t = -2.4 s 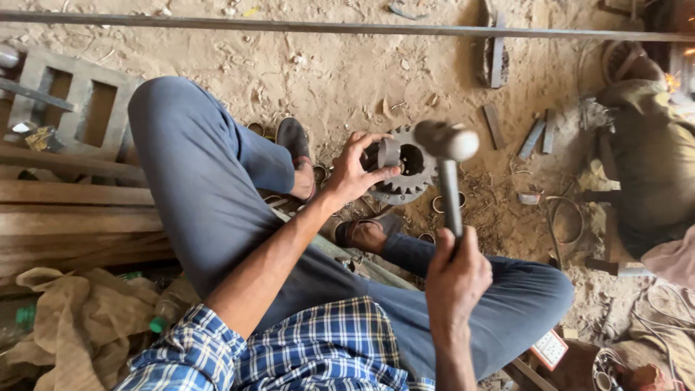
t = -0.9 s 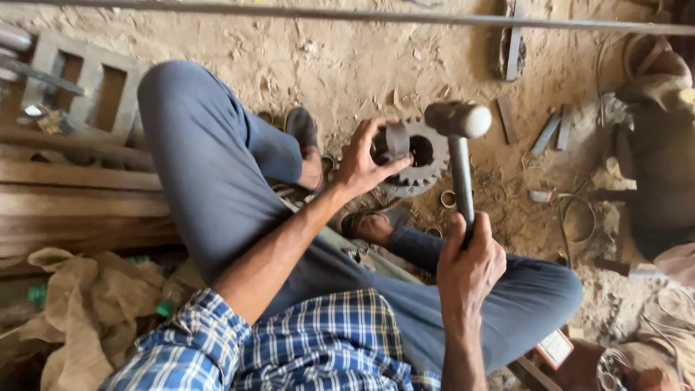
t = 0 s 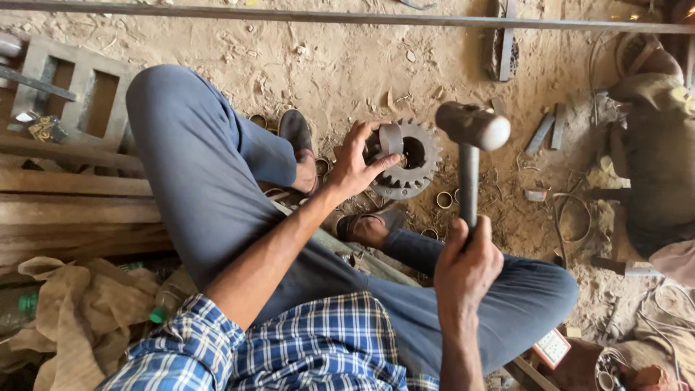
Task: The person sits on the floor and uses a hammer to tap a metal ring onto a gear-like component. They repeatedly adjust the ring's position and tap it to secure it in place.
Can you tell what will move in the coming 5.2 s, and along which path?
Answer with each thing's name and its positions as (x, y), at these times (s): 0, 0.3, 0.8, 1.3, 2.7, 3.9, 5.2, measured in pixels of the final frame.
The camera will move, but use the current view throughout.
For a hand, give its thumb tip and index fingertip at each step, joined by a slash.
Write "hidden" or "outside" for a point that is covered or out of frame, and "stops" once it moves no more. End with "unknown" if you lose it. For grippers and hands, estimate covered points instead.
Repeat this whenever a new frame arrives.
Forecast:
ball-peen hammer with metal handle: (469, 174) (476, 164) (467, 167) (451, 162) (428, 206) (420, 198) (445, 188)
wide metal ring: (388, 141) (393, 135) (385, 137) (387, 135) (403, 141) (377, 157) (382, 164)
left hand: (399, 156)/(387, 121) (398, 159)/(383, 116) (398, 154)/(381, 120) (400, 156)/(384, 121) (420, 156)/(407, 118) (389, 171)/(383, 134) (388, 179)/(388, 143)
right hand: (459, 215)/(460, 236) (464, 214)/(464, 232) (460, 214)/(465, 235) (446, 208)/(452, 225) (431, 247)/(440, 246) (420, 239)/(434, 205) (446, 240)/(458, 200)

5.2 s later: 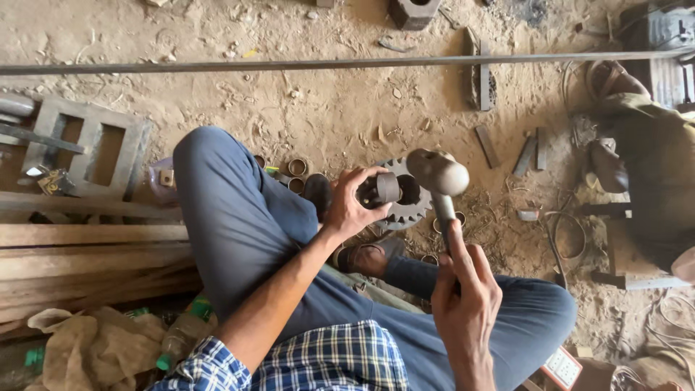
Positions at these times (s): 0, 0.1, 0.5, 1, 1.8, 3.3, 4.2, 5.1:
ball-peen hammer with metal handle: (443, 209) (439, 207) (448, 207) (428, 203) (423, 207) (427, 202) (433, 216) (438, 214)
wide metal ring: (382, 189) (384, 184) (384, 183) (385, 184) (366, 169) (373, 174) hidden (327, 130)
left hand: (389, 203)/(386, 169) (390, 204)/(387, 170) (391, 203)/(387, 170) (391, 202)/(387, 169) (381, 181)/(365, 152) (387, 191)/(376, 158) (337, 156)/(291, 139) (405, 195)/(397, 147)
right hand: (450, 257)/(456, 219) (439, 251)/(443, 215) (446, 251)/(455, 214) (432, 249)/(439, 213) (427, 247)/(435, 214) (436, 252)/(442, 218) (431, 254)/(447, 220) (413, 265)/(450, 221)

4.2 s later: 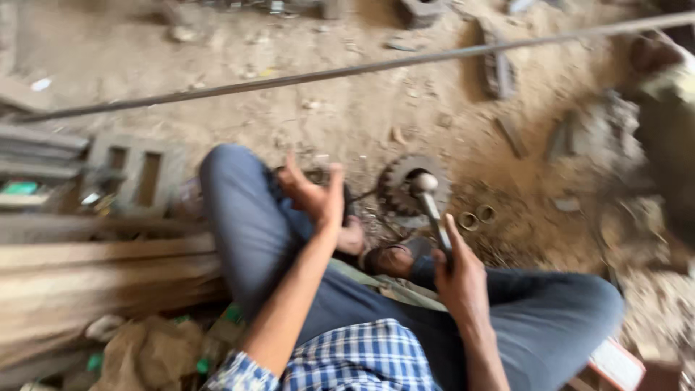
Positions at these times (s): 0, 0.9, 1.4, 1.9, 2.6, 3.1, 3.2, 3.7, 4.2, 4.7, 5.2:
ball-peen hammer with metal handle: (432, 213) (420, 211) (427, 227) stops
left hand: (335, 164)/(290, 152) (400, 195)/(389, 149) (385, 231)/(390, 187) (421, 251)/(441, 206) (386, 230)/(418, 190) (378, 222)/(411, 186) (372, 220)/(405, 185) (410, 313)/(473, 268) (397, 197)/(398, 155) (421, 208)/(400, 152) (420, 209)/(396, 161)
right hand: (434, 251)/(446, 216) (417, 263)/(449, 217) (362, 277)/(367, 257) (368, 273)/(374, 264) (355, 288)/(360, 299) (362, 297)/(374, 309) (371, 298)/(375, 305) (360, 311)/(372, 317) (541, 198)/(534, 206) (501, 210)/(497, 209) (458, 245)/(464, 246)

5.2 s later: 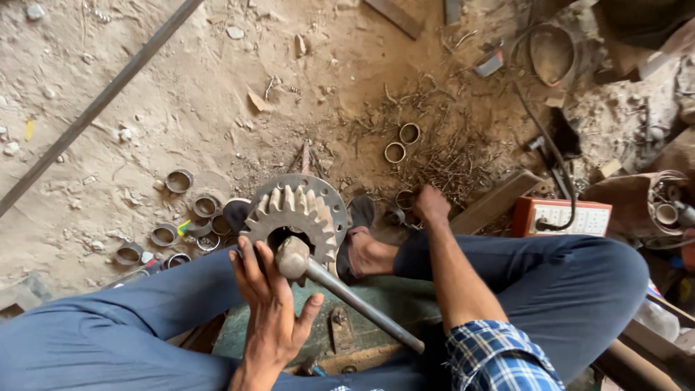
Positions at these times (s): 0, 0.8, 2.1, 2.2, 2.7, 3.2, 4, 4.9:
wide metal ring: (406, 200) (398, 210) (389, 360) outside (314, 388) (306, 388) (294, 369) (311, 384)
left hand: (320, 294)/(259, 245) (322, 301)/(261, 254) outside/(264, 355) outside/(274, 371) outside/(310, 349) outside/(307, 345) outside/(289, 333) outside/(309, 343)
right hand: (408, 198)/(415, 191) (391, 210)/(409, 203) (415, 389)/(421, 376) outside outside outside (331, 388)/(338, 360) (330, 390)/(338, 365)

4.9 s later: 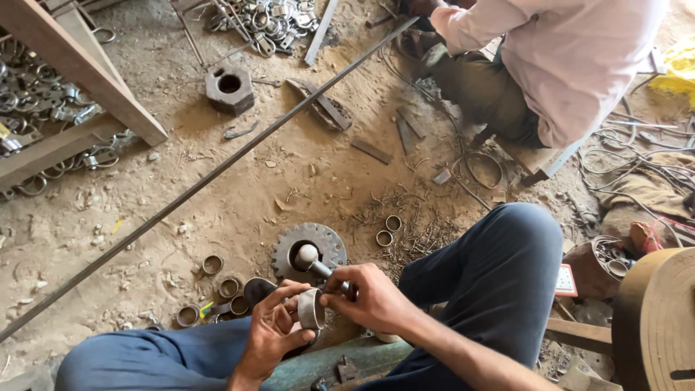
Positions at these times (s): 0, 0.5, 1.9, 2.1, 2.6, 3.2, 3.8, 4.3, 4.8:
wide metal ring: (311, 308) (318, 313) (320, 321) (316, 319) (317, 311) (317, 313) (322, 316) stops
left hand: (315, 337)/(310, 287) (325, 341)/(314, 294) (305, 314)/(319, 298) (312, 311)/(316, 299) (315, 307)/(316, 306) (311, 303)/(312, 298) (314, 309)/(314, 301) (313, 314)/(313, 313) (319, 319)/(316, 301)

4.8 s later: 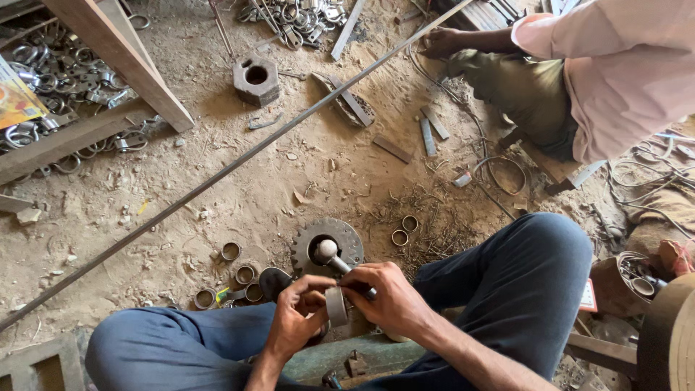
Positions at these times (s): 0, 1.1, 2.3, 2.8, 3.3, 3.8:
left hand: (334, 307)/(333, 289) (328, 297)/(328, 282) (330, 296)/(329, 295) (330, 300)/(329, 300) stops

